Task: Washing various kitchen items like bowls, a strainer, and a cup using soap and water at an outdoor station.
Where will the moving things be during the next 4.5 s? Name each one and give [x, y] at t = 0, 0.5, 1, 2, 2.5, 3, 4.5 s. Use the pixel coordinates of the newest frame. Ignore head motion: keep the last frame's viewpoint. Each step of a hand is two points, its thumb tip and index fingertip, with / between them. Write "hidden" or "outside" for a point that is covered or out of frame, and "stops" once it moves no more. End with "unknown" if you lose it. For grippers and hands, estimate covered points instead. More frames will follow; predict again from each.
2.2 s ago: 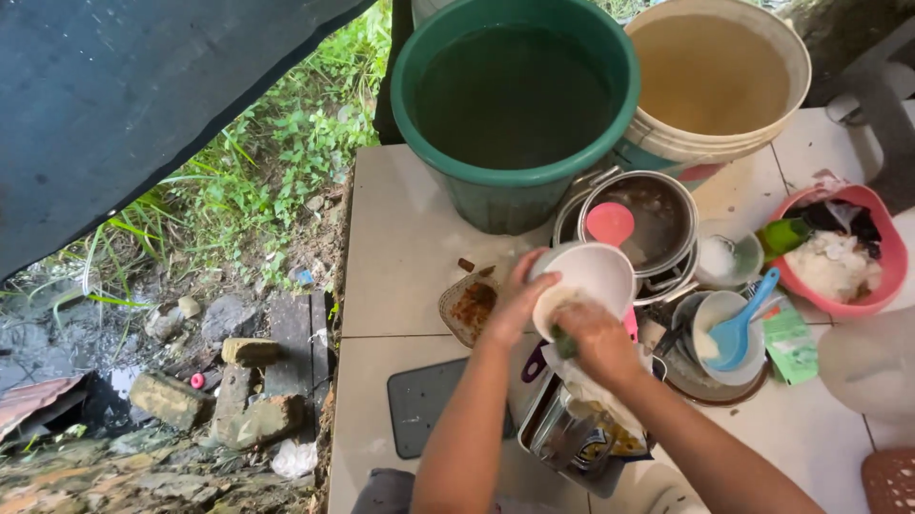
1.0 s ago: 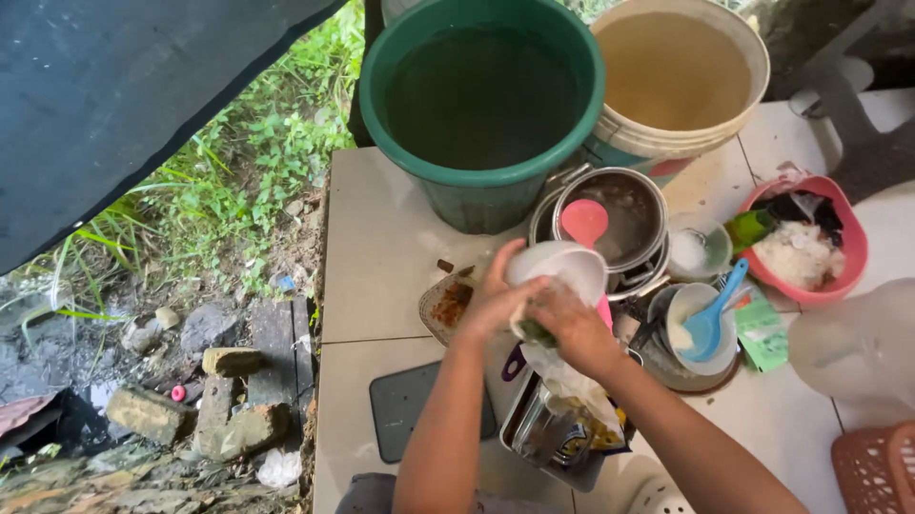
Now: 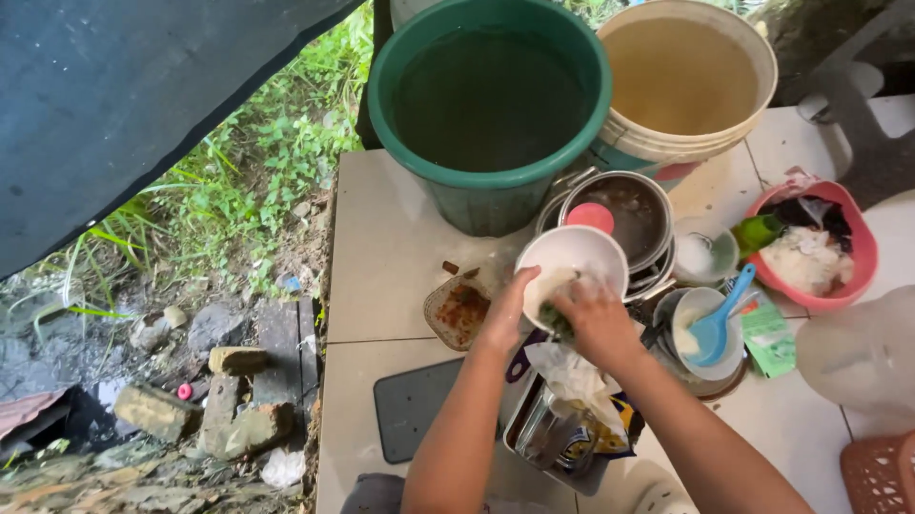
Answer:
white bowl: [572, 274] [578, 274] [556, 274] [568, 279] [553, 270] [553, 278] [620, 297]
green scouring pad: [558, 317] [561, 289] [565, 253] [569, 270] [571, 277] [588, 274] hidden
left hand: [533, 266]/[549, 269] [505, 261]/[544, 252] [506, 270]/[529, 280] [513, 284]/[528, 277] [494, 267]/[518, 257] [497, 274]/[519, 262] [569, 295]/[582, 265]
right hand: [564, 333]/[548, 297] [642, 250]/[624, 250] [543, 286]/[542, 265] [548, 274]/[549, 263] [569, 282]/[573, 271] [580, 269]/[587, 258] [551, 320]/[554, 302]

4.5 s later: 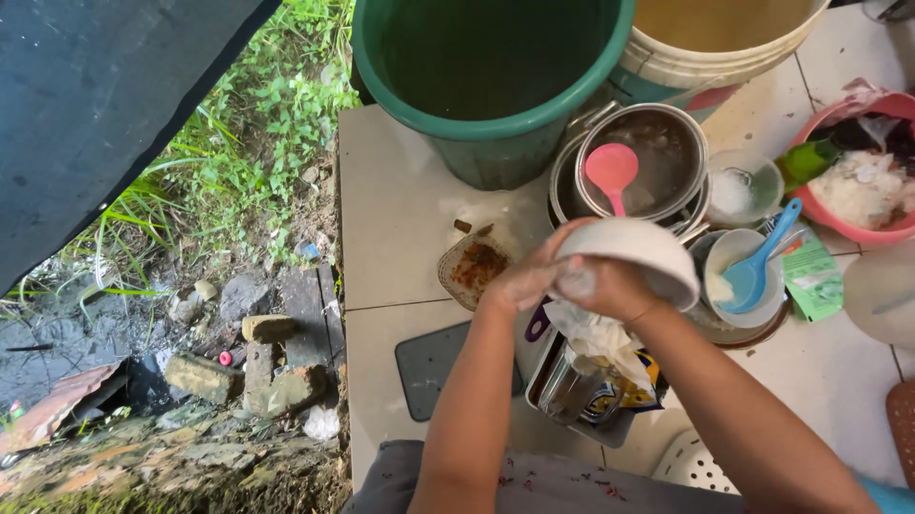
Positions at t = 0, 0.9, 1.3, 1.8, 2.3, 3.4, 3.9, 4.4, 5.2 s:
white bowl: [629, 260] [585, 235] [600, 221] [426, 227] [407, 287] [396, 295] stops
green scouring pad: hidden [563, 250] [609, 226] [677, 191] [650, 207] [646, 220] [636, 298] [680, 233] [703, 204]
clear glass mug: [570, 385] [570, 385] [570, 385] [570, 385] [570, 385] [571, 365] [577, 286] [614, 244] [631, 204]
left hand: [579, 258]/[594, 222] [539, 214]/[534, 203] [611, 245]/[564, 207] [414, 253]/[412, 252] [416, 302]/[409, 302] [592, 338]/[578, 314] [591, 267]/[561, 256] [529, 74]/[522, 67] [614, 159]/[618, 173]
right hand: [563, 283]/[566, 265] [585, 261]/[575, 237] [595, 246]/[590, 219] [690, 174]/[674, 171] [668, 194]/[646, 200] [676, 194]/[632, 189] [612, 271]/[616, 278] [672, 261]/[676, 235] [683, 211]/[686, 192]

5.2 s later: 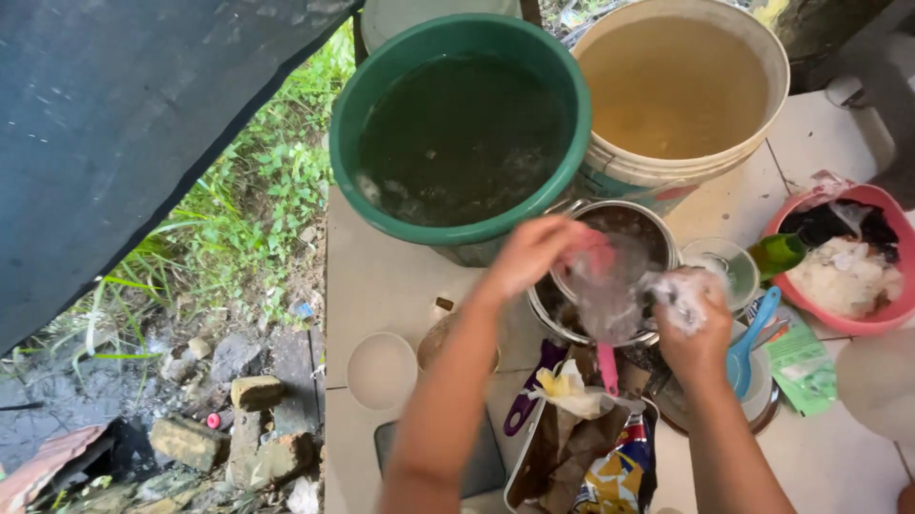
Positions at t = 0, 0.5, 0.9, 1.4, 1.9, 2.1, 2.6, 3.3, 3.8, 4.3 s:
green scouring pad: [675, 297] [588, 353] [552, 375] [540, 331] [539, 329] [535, 345] [510, 364] [524, 378] [545, 369] [566, 360]
clear glass mug: [606, 287] [538, 335] [512, 328] [563, 354] [553, 349] [539, 349] [520, 356] [524, 349] [547, 355] [550, 340]
left hand: [583, 248]/[591, 259] [515, 297]/[546, 292] [472, 307]/[499, 297] [547, 319]/[561, 316] [531, 335]/[545, 327] [513, 328]/[531, 324] [484, 336]/[510, 319] [493, 327]/[522, 315] [522, 330]/[525, 320] [512, 335]/[537, 315]
right hand: [655, 303]/[656, 285] [588, 372]/[576, 347] [557, 363]/[566, 335] [543, 352]/[540, 331] [537, 333]/[528, 325] [522, 356]/[516, 347] [516, 412]/[511, 355] [528, 391]/[529, 335] [536, 414]/[517, 349] [591, 327]/[572, 322]

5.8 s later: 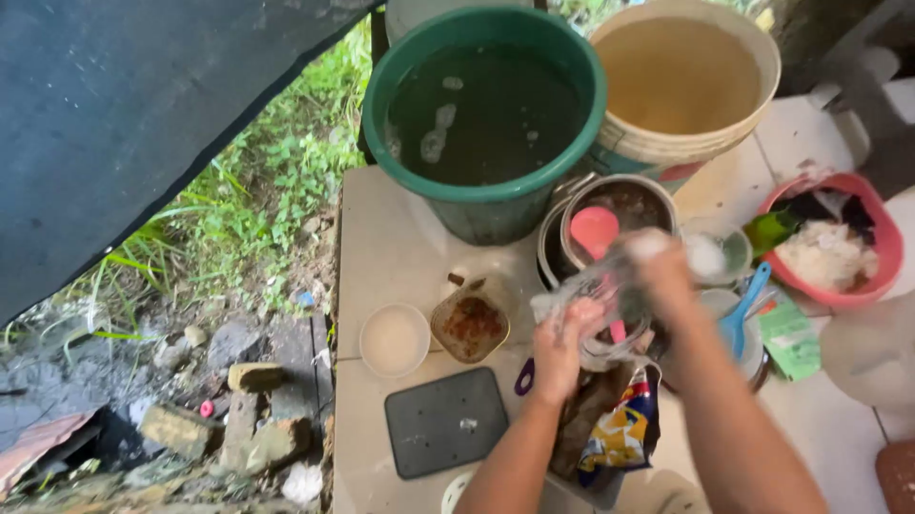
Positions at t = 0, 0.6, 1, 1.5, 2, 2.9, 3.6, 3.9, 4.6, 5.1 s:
green scouring pad: [640, 254] [613, 283] [596, 302] [595, 323] [570, 336] [751, 259] [725, 268] [715, 271] [615, 260] [613, 271]
clear glass mug: [600, 303] [589, 334] [576, 358] [572, 283] [445, 301] [404, 333] stops
pink ladle: [598, 248] [598, 248] [598, 248] [598, 248] [598, 248] [598, 248] [604, 237] [631, 250] [581, 403] [631, 322]
left hand: [571, 309]/[583, 303] [542, 303]/[565, 305] [538, 309]/[557, 315] [572, 310]/[580, 323] [460, 308]/[460, 320] [471, 301]/[453, 289] [613, 271]/[603, 273] [625, 263]/[630, 269] [616, 310]/[619, 328] [625, 328]/[629, 335]
right hand: [617, 258]/[622, 247] [594, 280]/[581, 292] [573, 302]/[588, 301] [606, 286]/[588, 279] [571, 306]/[562, 309] [772, 254]/[764, 241] [680, 294]/[690, 289] [714, 259]/[710, 258] [617, 273]/[619, 249] [612, 277]/[617, 255]

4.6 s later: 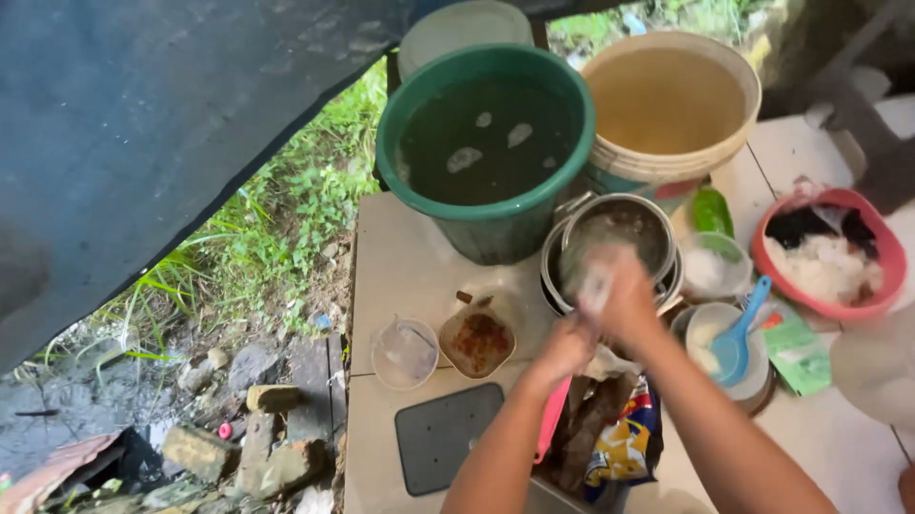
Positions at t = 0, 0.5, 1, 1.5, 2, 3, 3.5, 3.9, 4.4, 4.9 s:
green scouring pad: [589, 267] [589, 279] [612, 276] [594, 288] [589, 296] [536, 367] [582, 344] [613, 283] [555, 300] [590, 287]
pink ladle: [555, 404] [597, 323] [553, 293] [583, 312] [592, 310] [473, 279] [429, 303] [532, 302] [535, 304] [578, 318]
left hand: [597, 318]/[601, 335] [603, 334]/[610, 341] [551, 298]/[556, 315] [581, 331]/[581, 335] [575, 313]/[569, 311] [469, 272]/[494, 275] [406, 288]/[427, 300] [549, 309]/[551, 304] [566, 323]/[575, 318] [602, 338]/[608, 333]
right hand: [591, 280]/[592, 256] [588, 284]/[593, 263] [623, 267]/[617, 253] [595, 284]/[596, 263] [590, 293]/[580, 283] [537, 362]/[533, 355] [595, 332]/[592, 329] [595, 306]/[607, 274] [553, 323]/[562, 295] [586, 281]/[594, 277]

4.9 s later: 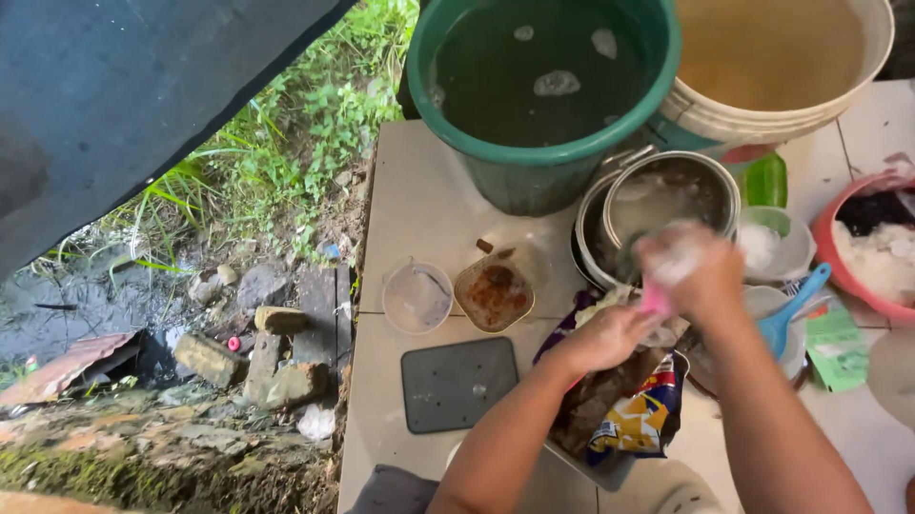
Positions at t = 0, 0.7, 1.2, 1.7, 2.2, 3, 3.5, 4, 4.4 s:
green scouring pad: [653, 257] [561, 302] [654, 280] [685, 277] [642, 343] [569, 395] [655, 342] [770, 212] [770, 212]
pink ladle: [652, 300] [460, 214] [427, 223] [436, 250] stops
square gold-rimmed strainer basket: [495, 293] [495, 293] [495, 293] [495, 293] [505, 288] [537, 262] [567, 264] [576, 270] [574, 260]
rectangular container of wrappers and scraps: [612, 408] [612, 408] [612, 408] [612, 408] [612, 408] [612, 408] [612, 408] [612, 408] [586, 382]
left hand: [653, 314]/[659, 307] [449, 199]/[468, 207] [456, 238]/[438, 226] [455, 251]/[444, 250] [483, 275]/[482, 276] [493, 262]/[499, 268] [514, 277]/[528, 279] [522, 275]/[534, 276] [522, 269]/[536, 271]
right hand: [648, 249]/[656, 245] [562, 320]/[566, 288] [652, 291]/[665, 272] [683, 288]/[698, 280] [639, 356]/[647, 339] [604, 357]/[595, 337] [686, 325]/[659, 309] [741, 316]/[748, 308] [609, 398]/[593, 402]

